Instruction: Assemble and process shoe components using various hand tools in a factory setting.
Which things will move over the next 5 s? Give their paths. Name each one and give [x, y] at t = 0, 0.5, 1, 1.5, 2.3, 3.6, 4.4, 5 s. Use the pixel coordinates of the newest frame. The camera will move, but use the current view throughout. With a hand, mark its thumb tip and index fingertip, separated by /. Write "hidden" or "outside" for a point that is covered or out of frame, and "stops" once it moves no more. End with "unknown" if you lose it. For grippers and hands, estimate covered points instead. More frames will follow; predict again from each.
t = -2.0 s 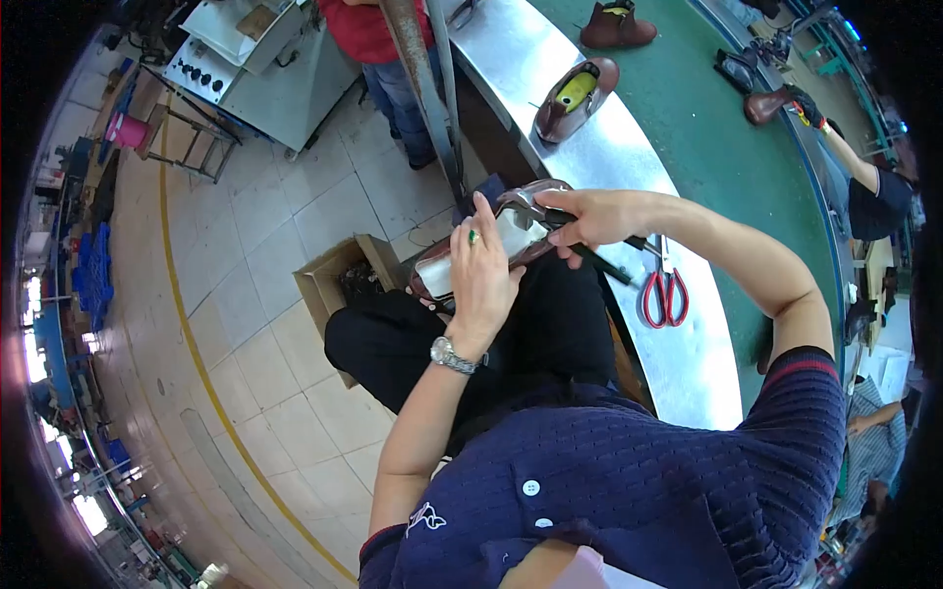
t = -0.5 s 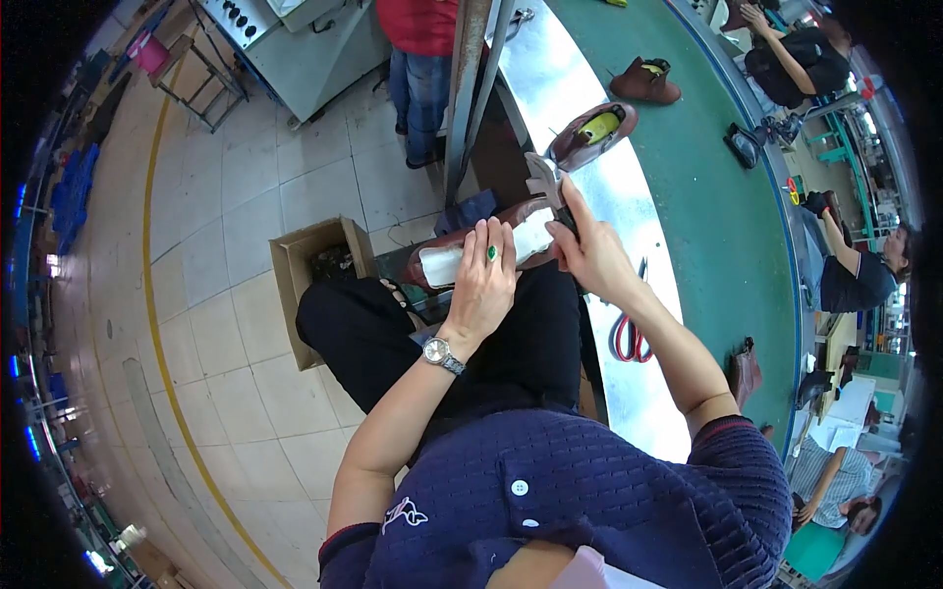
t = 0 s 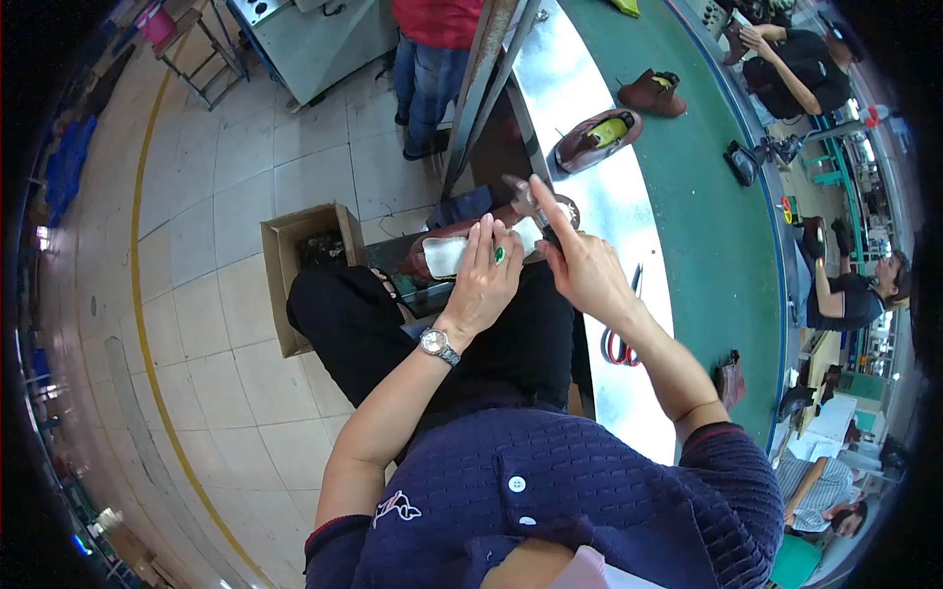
brown leather ankle boot on a last: [494, 241] [496, 238] [495, 237] [492, 236] [486, 276] [445, 326] [440, 327] [449, 325]
green-handled lasting pliers: [533, 209] [518, 222] [501, 225] [478, 222] [541, 232] [467, 321] [436, 301] [427, 323]
left hand: [509, 262]/[510, 234] [496, 245]/[490, 215] [477, 266]/[475, 228] [456, 278]/[442, 233] [471, 315]/[404, 241] [429, 305]/[420, 269] [443, 328]/[423, 273] [432, 343]/[426, 308]
right hand: [545, 252]/[541, 183] [544, 257]/[519, 195] [517, 263]/[502, 197] [494, 269]/[481, 193] [553, 262]/[542, 198] [513, 348]/[460, 309] [474, 315]/[425, 281] [472, 335]/[416, 302]

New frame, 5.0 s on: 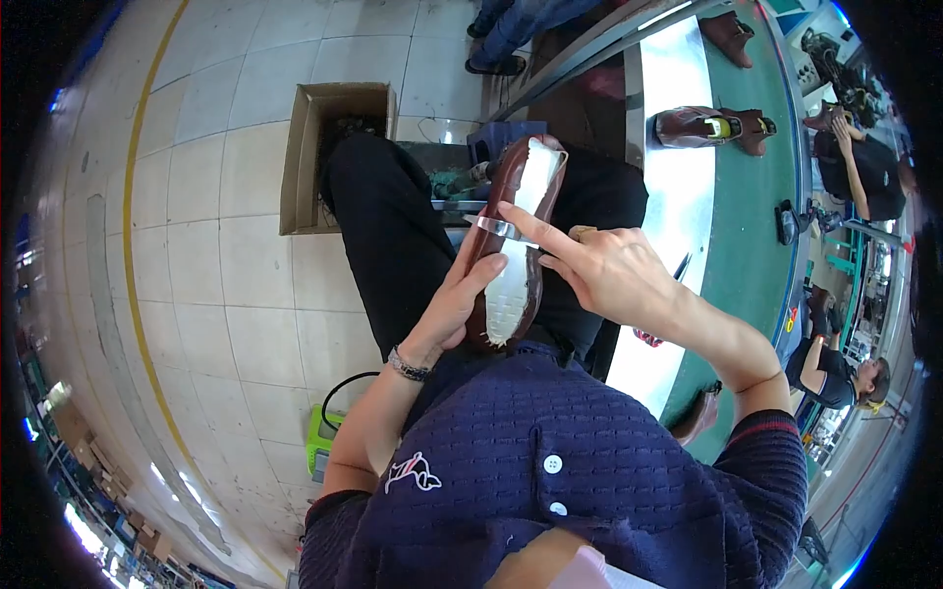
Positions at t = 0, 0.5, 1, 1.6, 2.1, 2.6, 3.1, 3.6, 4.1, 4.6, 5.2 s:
brown leather ankle boot on a last: [517, 243] [511, 243] [510, 237] [502, 233] [504, 246] [527, 214] [530, 265] [538, 292] [521, 261] [536, 292] [531, 284]
green-handled lasting pliers: [511, 233] [498, 268] [491, 317] [519, 317] [516, 197] [645, 251] [588, 324] [580, 339] [568, 310] [587, 332] [577, 325]
left hand: [501, 257]/[490, 218] [476, 287]/[492, 240] [500, 324]/[472, 239] [503, 345]/[473, 245] [496, 247]/[490, 203] [528, 310]/[493, 171] [556, 241]/[544, 218] [563, 262]/[544, 245] [532, 214]/[527, 217] [559, 258]/[543, 250] [546, 248]/[535, 221]
right hand: [553, 262]/[513, 205] [540, 294]/[496, 242] [536, 319]/[469, 311] [543, 320]/[479, 328] [554, 235]/[504, 173] [649, 257]/[616, 255] [577, 322]/[561, 340] [574, 348]/[598, 376] [553, 322]/[571, 349] [574, 335]/[596, 373] [564, 334]/[578, 353]

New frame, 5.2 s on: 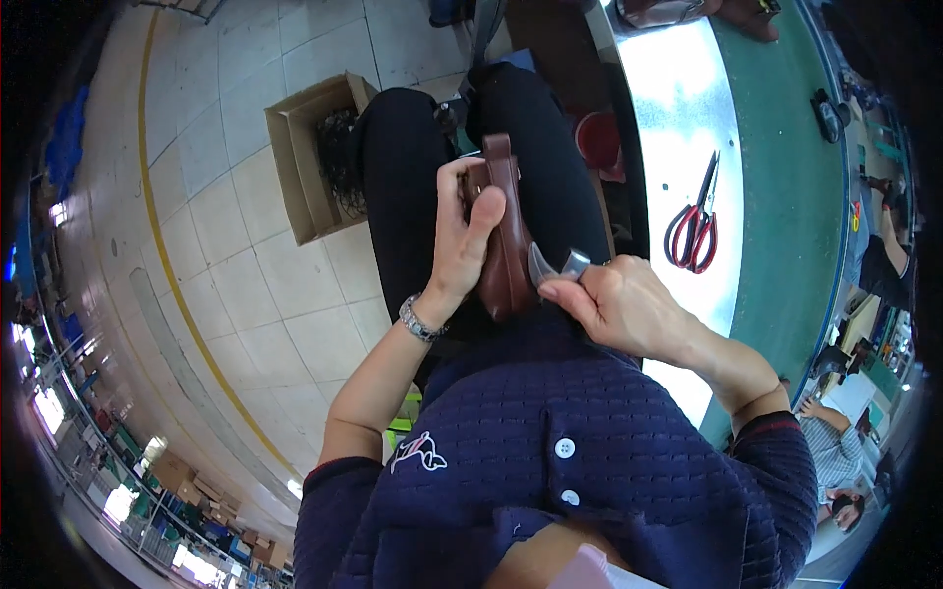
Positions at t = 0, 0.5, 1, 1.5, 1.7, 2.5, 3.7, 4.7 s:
brown leather ankle boot on a last: [502, 233] [527, 288] [517, 237] [749, 177] [784, 216] [790, 241] stops
green-handled lasting pliers: [561, 271] [675, 207] [698, 196] stops
brown leather ankle boot on a last: [748, 18] [748, 18] [748, 18] [748, 18] [748, 18] [761, 34] [564, 174] [553, 218]
left hand: [486, 190]/[488, 159] [469, 164]/[543, 244] [527, 73]/[590, 185] [521, 87]/[560, 110] [436, 117]/[469, 125] [409, 132]/[436, 130] [553, 274]/[511, 130] [574, 232]/[545, 177]
right hand: [546, 285]/[585, 301] [666, 209]/[676, 219] [565, 271]/[575, 187] [742, 206]/[735, 204] [782, 221]/[788, 238] [737, 15]/[744, 24] [624, 95]/[589, 88] [583, 249]/[601, 231]

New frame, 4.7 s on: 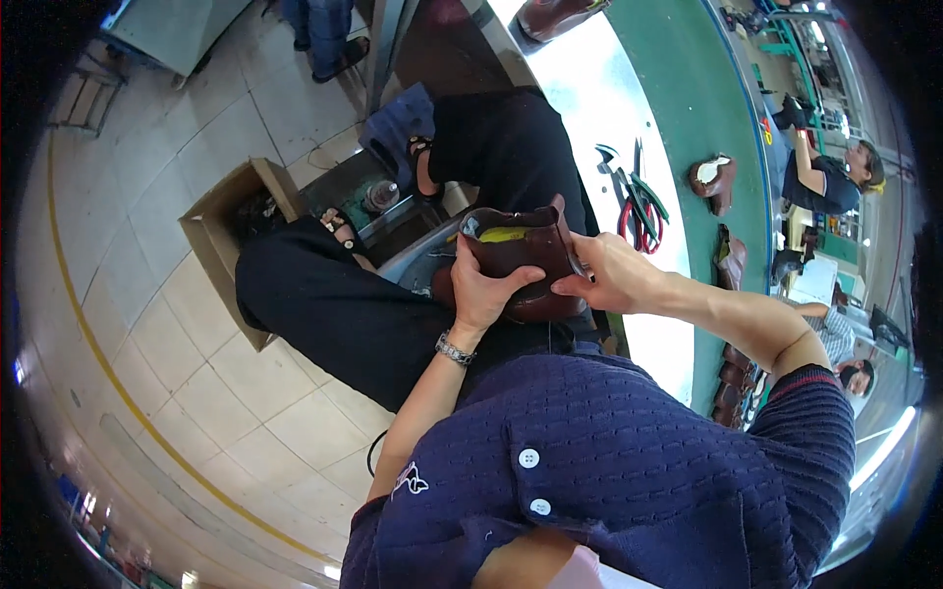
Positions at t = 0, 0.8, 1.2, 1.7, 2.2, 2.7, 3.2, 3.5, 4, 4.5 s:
green-handled lasting pliers: [629, 188] [629, 188] [629, 188] [629, 188] [620, 172] [625, 167] [523, 203] [497, 178] [489, 183] [486, 184]
brown leather ankle boot on a last: [519, 265] [419, 228] [464, 246] [445, 288] [417, 303] [440, 257] [455, 261] [460, 255] stops
left hand: [541, 270]/[494, 223] [418, 234]/[427, 215] [420, 230]/[445, 202] [397, 285]/[438, 228] [382, 269]/[440, 251] [392, 215]/[433, 191] [406, 163]/[399, 133] [403, 161]/[408, 136] [403, 166]/[404, 140] [408, 176]/[400, 139]
right hand: [556, 285]/[564, 260] [469, 337]/[482, 253] [520, 330]/[517, 260] [502, 363]/[492, 305] [601, 180]/[617, 148] [622, 178]/[622, 160] [545, 238]/[502, 163] [508, 204]/[476, 140] [506, 219]/[471, 140] [511, 215]/[474, 142]

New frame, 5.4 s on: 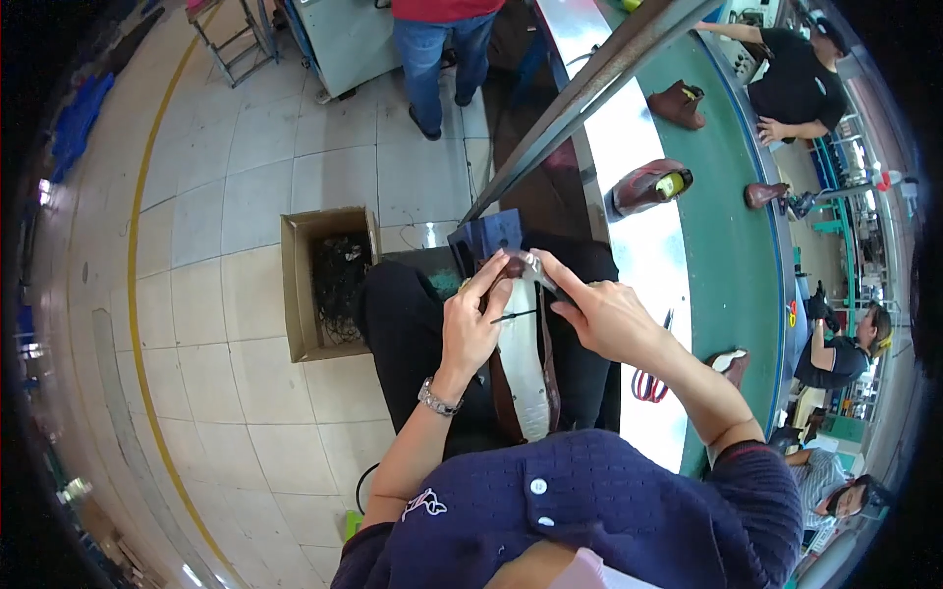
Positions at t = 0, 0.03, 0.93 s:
green-handled lasting pliers: [545, 281] [545, 278] [615, 303]
left hand: [510, 275]/[504, 253] [510, 274]/[503, 252] [513, 345]/[483, 306]
right hand: [564, 304]/[548, 240] [569, 309]/[546, 247] [594, 315]/[597, 261]

